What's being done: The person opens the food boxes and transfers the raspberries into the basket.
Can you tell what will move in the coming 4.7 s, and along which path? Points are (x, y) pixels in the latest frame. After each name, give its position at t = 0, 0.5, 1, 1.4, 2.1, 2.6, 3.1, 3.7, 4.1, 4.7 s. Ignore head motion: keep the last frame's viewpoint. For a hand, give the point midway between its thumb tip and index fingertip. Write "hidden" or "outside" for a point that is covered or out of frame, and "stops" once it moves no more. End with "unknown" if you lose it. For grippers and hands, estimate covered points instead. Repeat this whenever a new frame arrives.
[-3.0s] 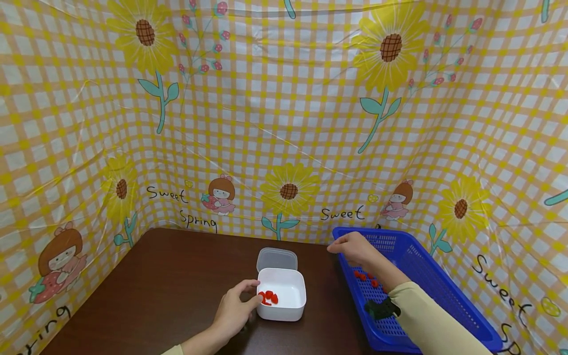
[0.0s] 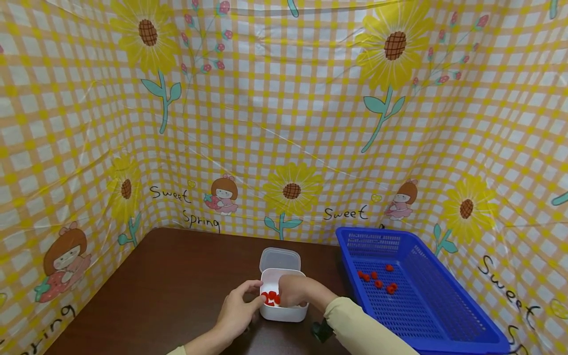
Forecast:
red raspberry: (277, 299) (276, 296) (275, 295) (274, 294) (273, 293) (273, 292) (273, 284) (287, 262) (302, 251) (333, 243)
right hand: (301, 300) (295, 299) (296, 297) (293, 296) (293, 293) (292, 294) (290, 284) (303, 261) (318, 250) (349, 241)

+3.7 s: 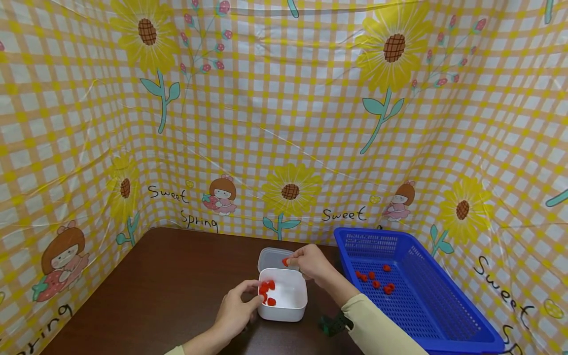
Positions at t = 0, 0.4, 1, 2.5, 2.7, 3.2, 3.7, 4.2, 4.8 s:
red raspberry: (286, 262) (300, 251) (332, 243) (378, 277) stops
right hand: (301, 261) (316, 250) (347, 241) (402, 265) (393, 262) (365, 246) (337, 245) (311, 256) (294, 266)

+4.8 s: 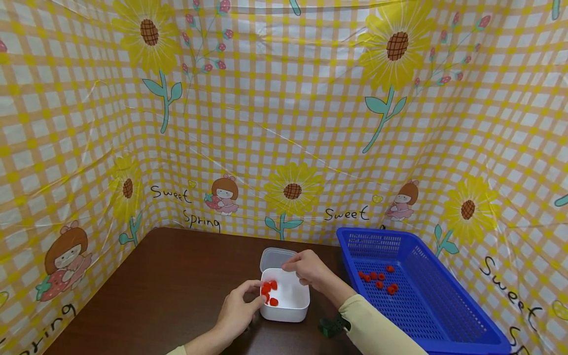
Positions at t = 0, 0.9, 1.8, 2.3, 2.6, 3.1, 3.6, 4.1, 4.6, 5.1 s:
right hand: (297, 266) (290, 277) (290, 284) stops

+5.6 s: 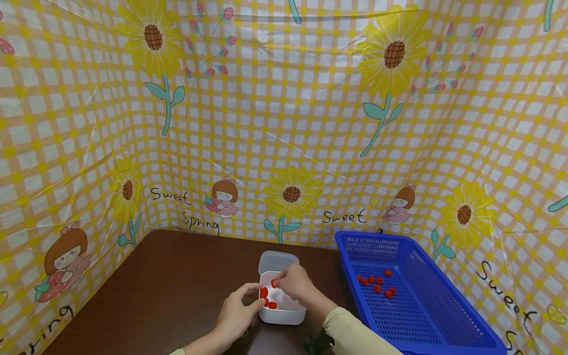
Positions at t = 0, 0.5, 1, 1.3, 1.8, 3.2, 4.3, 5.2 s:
red raspberry: (274, 283) (287, 270) (311, 253) (327, 250) (348, 248) (372, 277) hidden hidden
right hand: (290, 283) (302, 269) (326, 253) (341, 248) (361, 247) (391, 272) (349, 248) (305, 263)

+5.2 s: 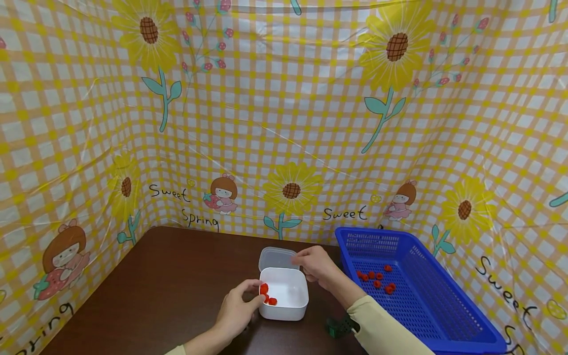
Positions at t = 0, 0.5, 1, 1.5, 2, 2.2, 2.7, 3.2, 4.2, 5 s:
red raspberry: (264, 288) (264, 288) (264, 288) (264, 288) (264, 288) (264, 289) (264, 290) (265, 290) (269, 285) (303, 257)
right hand: (305, 260) (289, 267) (284, 275) (281, 278) (280, 282) (280, 283) (282, 286) (282, 287) (287, 284) (320, 255)

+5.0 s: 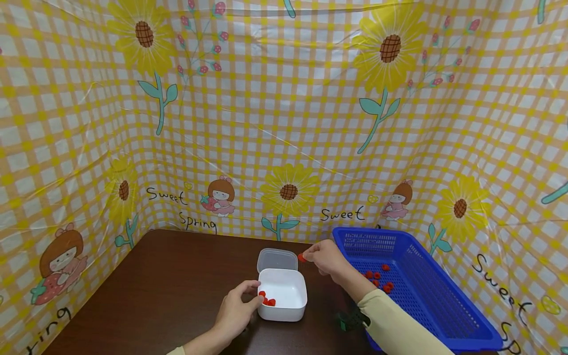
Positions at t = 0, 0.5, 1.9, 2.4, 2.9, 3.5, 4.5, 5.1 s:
red raspberry: (301, 257) (339, 248) (363, 286) stops
right hand: (318, 255) (354, 246) (382, 261) (353, 246) (329, 251) (305, 266) (292, 299) (290, 299)

